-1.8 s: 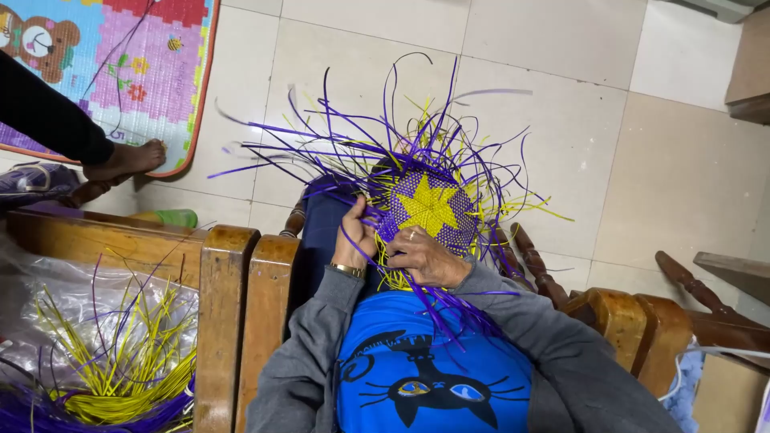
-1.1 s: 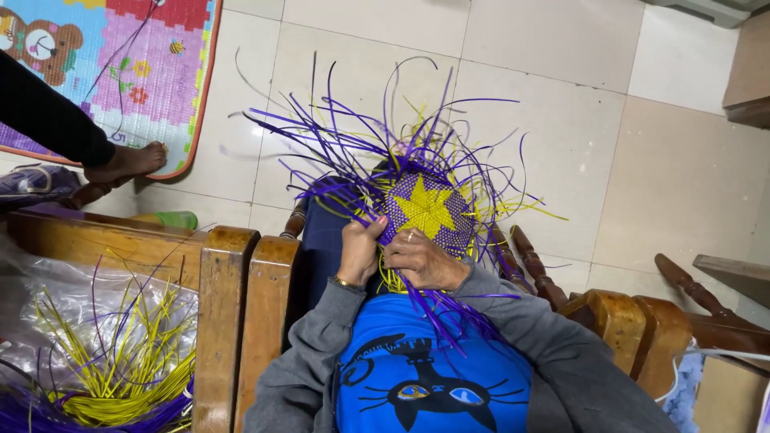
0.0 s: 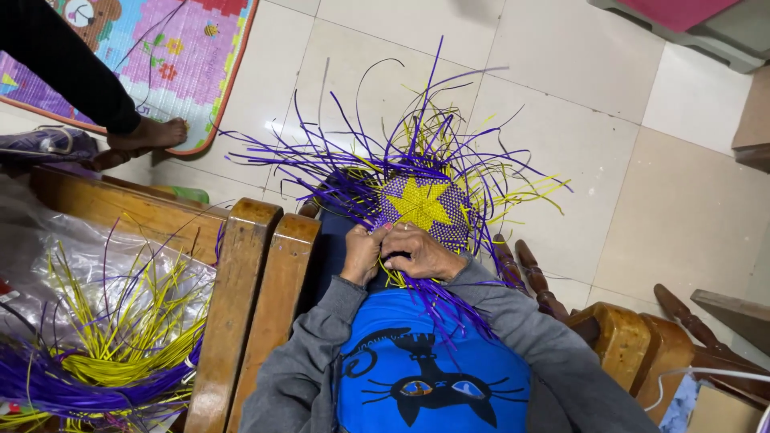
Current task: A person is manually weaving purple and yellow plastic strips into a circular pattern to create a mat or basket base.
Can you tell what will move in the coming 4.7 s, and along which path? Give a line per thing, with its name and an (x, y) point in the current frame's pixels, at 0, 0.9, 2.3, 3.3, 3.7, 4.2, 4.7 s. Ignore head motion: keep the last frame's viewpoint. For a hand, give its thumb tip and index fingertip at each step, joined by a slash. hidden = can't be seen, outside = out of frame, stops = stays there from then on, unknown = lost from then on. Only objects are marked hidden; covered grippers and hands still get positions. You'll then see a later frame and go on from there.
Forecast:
left hand: (389, 221)/(383, 221) (387, 222)/(384, 222) (379, 233)/(378, 234) (160, 280)/(166, 276) (182, 272)/(171, 280) (212, 277)/(216, 274) (121, 359)/(121, 356)

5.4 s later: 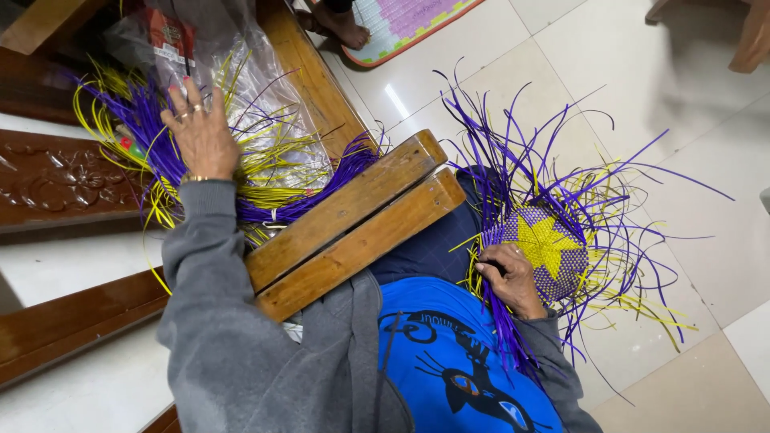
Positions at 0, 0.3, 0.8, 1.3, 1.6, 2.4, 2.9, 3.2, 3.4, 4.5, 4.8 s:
purple plastic strip: hidden (265, 135) (378, 233) (410, 252) (457, 275) hidden hidden hidden hidden hidden hidden
left hand: (212, 147)/(215, 90) (263, 145)/(263, 148) (466, 262)/(473, 257) (471, 300)/(470, 302) (454, 263)/(441, 261) (340, 131)/(336, 131) (391, 154)/(396, 167) (465, 200)/(487, 207) (464, 199)/(484, 211) (246, 130)/(217, 118) (257, 119)/(259, 120)
right hand: (478, 263)/(481, 262) (477, 263)/(480, 261) (491, 271)/(496, 259) (480, 268)/(457, 267) (463, 280)/(456, 272) (461, 273)/(456, 265) (471, 267)/(469, 256) (458, 269)/(461, 231) (465, 268)/(463, 271) (479, 273)/(483, 277) (474, 274)/(478, 276)

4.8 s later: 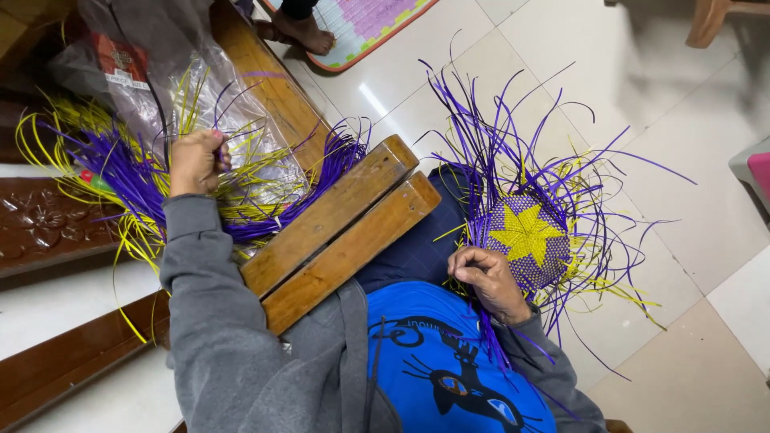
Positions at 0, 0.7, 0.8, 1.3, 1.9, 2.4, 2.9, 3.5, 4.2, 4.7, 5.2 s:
purple plastic strip: (221, 108) (361, 239) (363, 243) (374, 241) (398, 202) (436, 242) (411, 255) (445, 266) (436, 251) (424, 248) (414, 221)
left hand: (220, 134)/(223, 135) (426, 261)/(430, 259) (424, 266)/(426, 265) (386, 242)/(393, 246) (226, 175)/(222, 172) (498, 255)/(506, 238) (464, 248)/(471, 247) (420, 256)/(425, 264) (456, 247)/(461, 249) (450, 245)/(454, 250) (341, 191)/(346, 185)
right hand: (453, 271)/(458, 273) (434, 259)/(417, 228) (430, 260)/(418, 222) (517, 245)/(508, 237) (582, 222)/(578, 217) (510, 236)/(508, 237) (486, 244)/(484, 240) (561, 222)/(555, 237) (483, 250)/(473, 244) (467, 259)/(460, 252) (476, 259)/(475, 257)

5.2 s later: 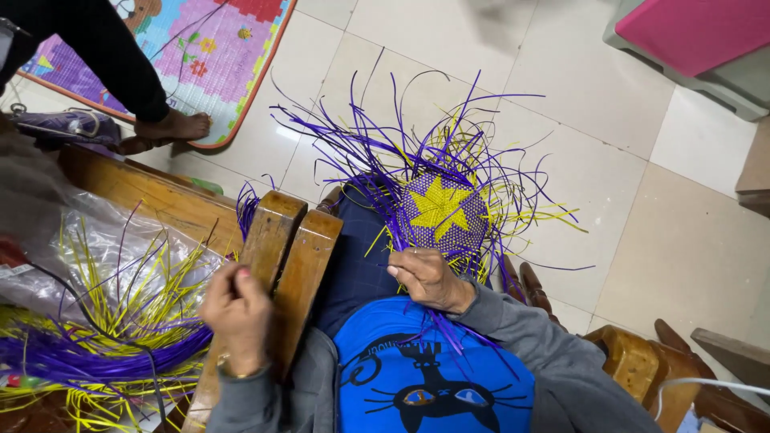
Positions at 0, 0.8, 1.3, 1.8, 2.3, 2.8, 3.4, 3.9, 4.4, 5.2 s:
yellow plastic strip: hidden hidden outside outside outside (227, 390) (385, 264) (386, 299) (383, 284) (364, 299)
left hand: (239, 275)/(242, 266) (128, 333)/(118, 320) (94, 346)/(88, 339) (75, 383)/(73, 377) (184, 391)/(173, 403) (267, 363)/(277, 365) (375, 274)/(380, 273) (378, 253)/(385, 219) (37, 355)/(61, 333) (134, 410)/(120, 412)
right hand: (390, 268)/(390, 266) (365, 292)/(365, 286) (369, 294)/(367, 292) (374, 290)/(373, 287) (367, 291)/(366, 289) (366, 295)/(364, 291) (401, 247)/(403, 259) (401, 263)/(407, 271) (427, 227)/(440, 249) (412, 231)/(420, 249)

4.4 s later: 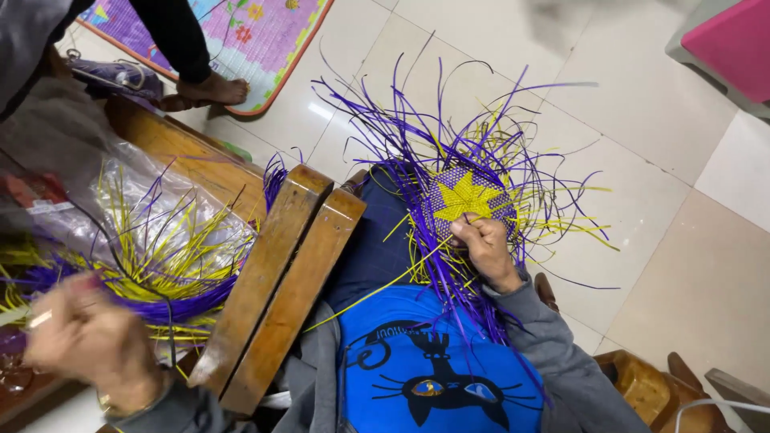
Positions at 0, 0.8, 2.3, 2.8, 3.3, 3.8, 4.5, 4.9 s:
yellow plastic strip: (403, 275) (382, 287) (408, 253) (421, 270) (368, 259) (346, 254) (321, 248) (367, 232)
left hand: (70, 292)/(93, 275) (148, 357)/(136, 357) (371, 279)/(378, 287) (404, 273)/(415, 278) (273, 322)/(292, 322) (119, 247)/(49, 242) (404, 254)/(403, 247) (317, 218)/(315, 220)
right hand: (454, 224)/(464, 248) (439, 226)/(444, 245) (550, 177)/(550, 198) (430, 258)/(418, 253) (506, 176)/(495, 174) (470, 185)/(464, 189) (414, 253)/(422, 257) (440, 252)/(446, 261)

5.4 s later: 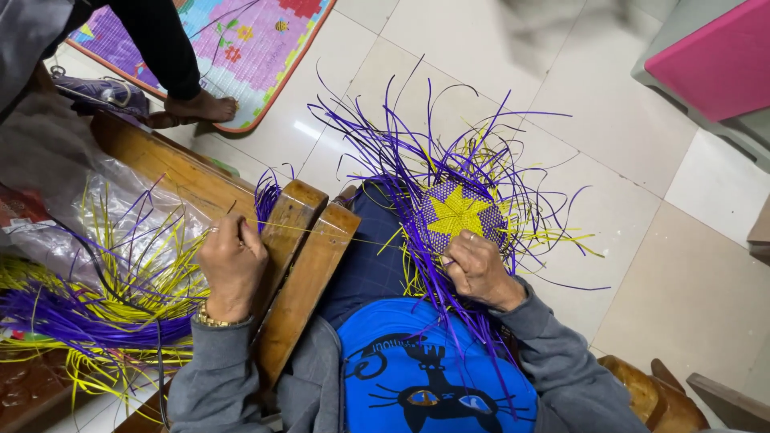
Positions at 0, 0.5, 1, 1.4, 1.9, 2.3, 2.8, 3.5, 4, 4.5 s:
yellow plastic strip: (343, 237) (300, 261) (321, 261) (340, 262) (360, 263) (408, 260) (374, 233) (410, 242) (444, 259) (415, 257)
left hand: (243, 226)/(244, 223) (181, 242)/(188, 237) (104, 278)/(115, 273) (146, 291)/(153, 278) (420, 280)/(425, 273) (370, 255)/(371, 253) (303, 230)/(303, 231) (372, 231)/(378, 234) (440, 263)/(444, 264) (411, 263)/(415, 262)
right hand: (447, 257)/(451, 265) (426, 282)/(426, 292) (480, 239)/(479, 250) (445, 244)/(448, 251) (435, 274)/(428, 276) (452, 269)/(450, 275) (473, 241)/(471, 248) (462, 241)/(467, 234) (447, 260)/(442, 263) (432, 257)/(424, 254)

